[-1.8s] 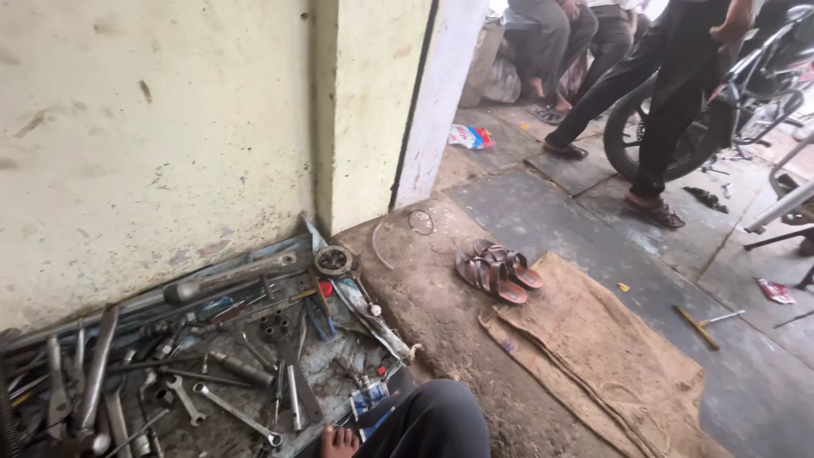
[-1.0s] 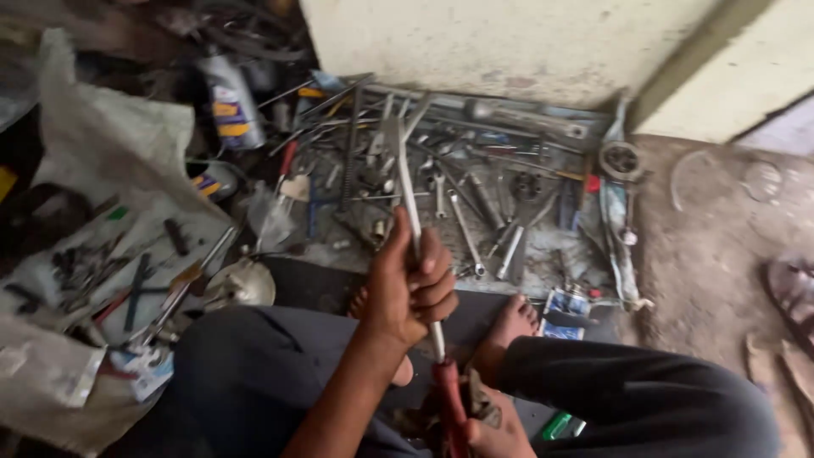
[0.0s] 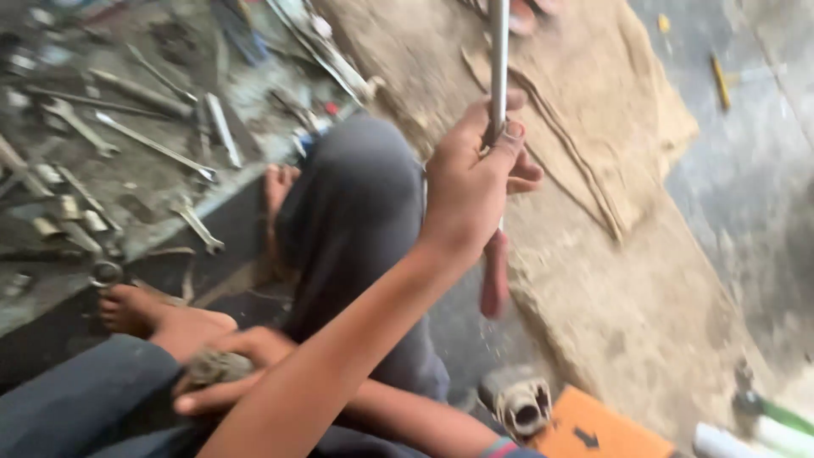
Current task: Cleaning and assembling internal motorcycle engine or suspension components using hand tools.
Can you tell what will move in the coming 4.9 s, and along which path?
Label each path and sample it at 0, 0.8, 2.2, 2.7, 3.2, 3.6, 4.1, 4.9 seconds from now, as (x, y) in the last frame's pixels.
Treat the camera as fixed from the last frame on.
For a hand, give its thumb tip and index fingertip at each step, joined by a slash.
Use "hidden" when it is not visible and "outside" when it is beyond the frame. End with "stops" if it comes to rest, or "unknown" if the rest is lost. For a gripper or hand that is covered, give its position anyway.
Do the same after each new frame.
long red-handled screwdriver: (497, 159) (435, 273) stops
dirty grey-brown rag: (216, 369) (235, 411) hidden (286, 385) (271, 391) (392, 355) (329, 349) (59, 300)
large offset ring spanner: (32, 186) (32, 186) (53, 221) outside outside outside (66, 323) (23, 289)
left hand: (518, 126)/(525, 105) (558, 262)/(538, 247) (139, 280)/(117, 287) outside unknown
right hand: (200, 405)/(200, 392) (226, 453)/(230, 424) unknown

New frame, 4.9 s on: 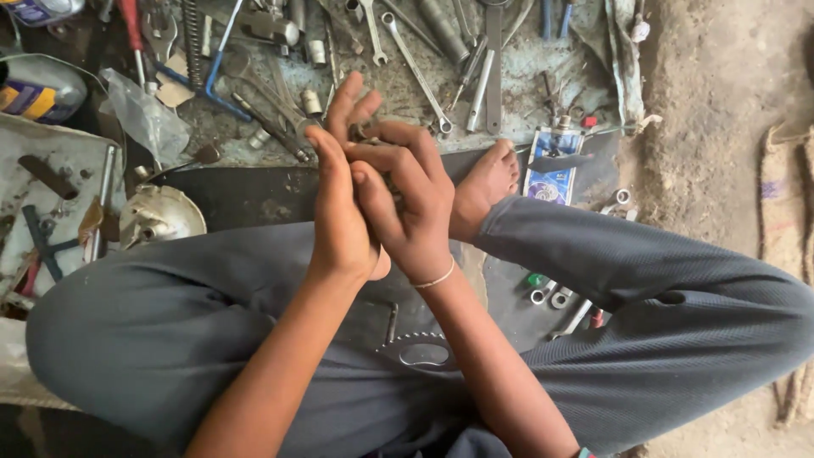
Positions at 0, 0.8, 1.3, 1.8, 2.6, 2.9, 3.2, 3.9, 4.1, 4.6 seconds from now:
dirty grey-brown rag: (388, 178) (404, 184) (425, 184) (419, 207) hidden hidden hidden (497, 150) (506, 152) (590, 170)
large offset ring spanner: (360, 146) (365, 190) (381, 182) (403, 177) (402, 145) (393, 131) (378, 140) (320, 188) (303, 200) (300, 187)
left hand: (301, 139)/(353, 81) (310, 139)/(380, 86) (365, 130)/(409, 107) (340, 122)/(383, 105) (336, 122)/(360, 107) (321, 136)/(350, 142) (301, 128)/(312, 146) (215, 168)/(235, 181) (67, 198)/(138, 207) (26, 196)/(75, 192)
right hand: (360, 171)/(360, 147) (377, 194)/(382, 165) (435, 172)/(426, 162) (414, 222)/(410, 205) (422, 146)/(419, 149) (426, 140)/(429, 143) (437, 132)/(438, 141) (536, 110)/(512, 118) (553, 107)/(512, 118) (656, 106)/(627, 135)

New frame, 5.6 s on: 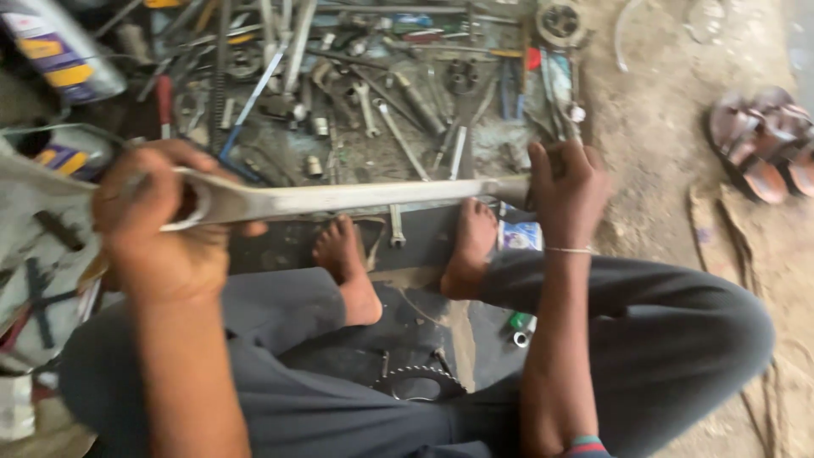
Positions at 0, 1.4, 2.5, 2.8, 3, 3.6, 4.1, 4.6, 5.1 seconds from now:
dirty grey-brown rag: (544, 181) hidden (412, 256) (397, 256) (397, 275) (442, 232) (522, 212) (679, 165) (620, 195)
large offset ring spanner: (356, 196) hidden (313, 222) (351, 233) (393, 264) (434, 258) (486, 235) (456, 251) (446, 263)
left hand: (154, 170)/(184, 177) (501, 225)/(498, 227) (109, 143)/(161, 147) (227, 153)/(270, 171) (363, 183)/(377, 193) (325, 194)/(365, 128) (463, 265)/(456, 264) (448, 267)/(435, 280) (445, 272)/(427, 284)
right hand: (546, 142)/(555, 158) (361, 250)/(354, 227) (392, 257)/(398, 241) (375, 257)/(390, 242) (375, 258)/(390, 243) (404, 233)/(436, 205) (620, 176)/(550, 167) (804, 216)/(801, 157) (693, 192)/(644, 151)

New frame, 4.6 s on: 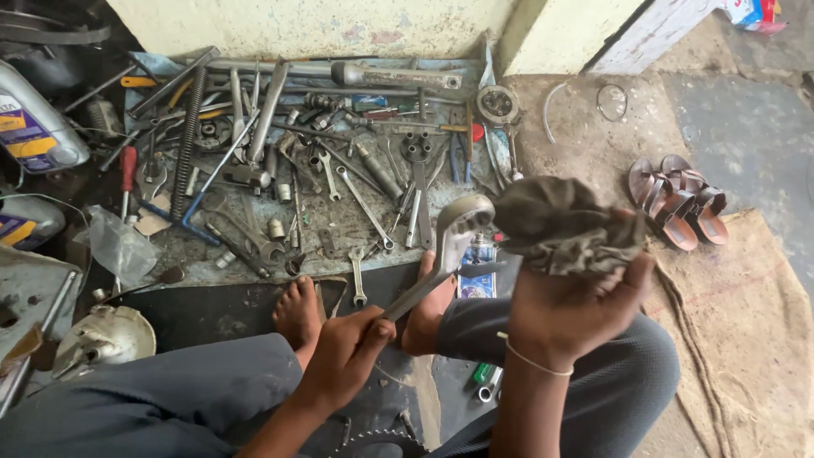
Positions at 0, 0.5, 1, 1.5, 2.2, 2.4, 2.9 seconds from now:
dirty grey-brown rag: (562, 229) (517, 254) (539, 263) (513, 254) (479, 254) (465, 235) (498, 239)
large offset ring spanner: (397, 309) (387, 321) (387, 322) (391, 316) (371, 306) (352, 307) (254, 262)
left hand: (389, 324)/(379, 338) (385, 329)/(371, 343) (374, 316)/(371, 351) (386, 319)/(387, 333) (375, 316)/(381, 337) (396, 316)/(374, 294) (394, 266)/(394, 249)
right hand: (650, 266)/(640, 222) (565, 250)/(531, 219) (546, 280)/(579, 190) (504, 251)/(544, 203) (457, 253)/(499, 222) (452, 231)/(483, 190) (479, 237)/(516, 183)

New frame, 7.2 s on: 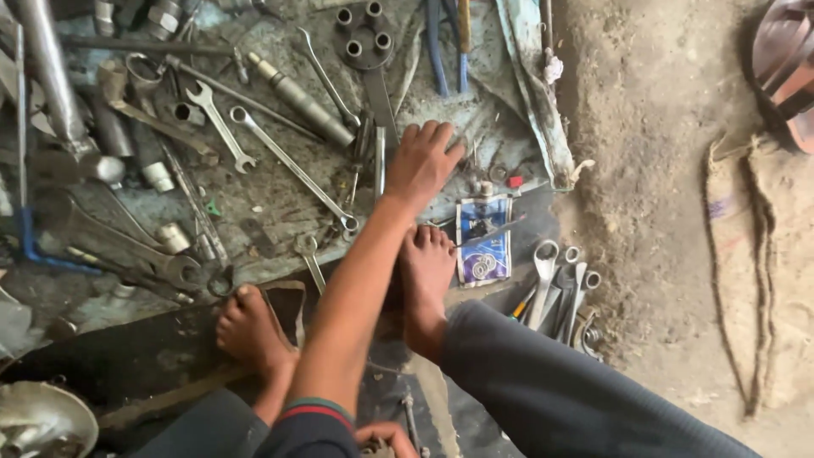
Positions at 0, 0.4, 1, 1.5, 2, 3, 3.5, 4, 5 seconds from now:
dirty grey-brown rag: hidden (377, 451) outside outside outside outside outside outside outside
small dark metal tool: (455, 142) (391, 236) outside outside outside outside outside outside hidden
left hand: (447, 156)/(451, 153) (366, 235)/(368, 222) outside outside outside outside outside outside unknown

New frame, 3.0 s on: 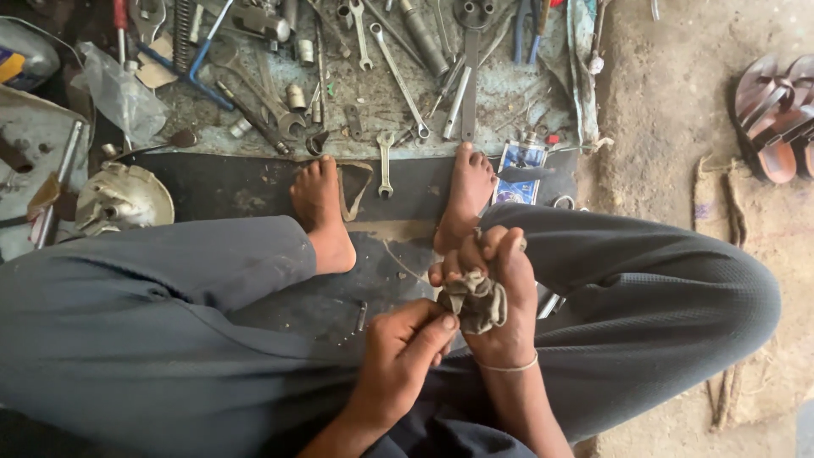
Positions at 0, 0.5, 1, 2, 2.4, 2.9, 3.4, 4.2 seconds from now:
dirty grey-brown rag: (474, 299) (464, 298) (413, 252) (452, 289) (453, 259) (454, 253) (615, 196) (473, 244)
small dark metal tool: (453, 309) (443, 340) (788, 427) hidden hidden hidden hidden hidden
small open-ended steel spanner: (385, 165) (385, 165) (385, 165) (385, 165) (393, 136) (415, 132) (526, 212) (462, 248)
left hand: (451, 321)/(445, 336) (432, 355)/(434, 386) (717, 456)/(701, 451) unknown
right hand: (527, 236)/(491, 255) (516, 246)/(478, 264) (413, 224)/(417, 236) (476, 248)/(441, 252) (478, 227)/(450, 234) (493, 220)/(460, 218) (689, 182)/(644, 164) (522, 210)/(492, 199)

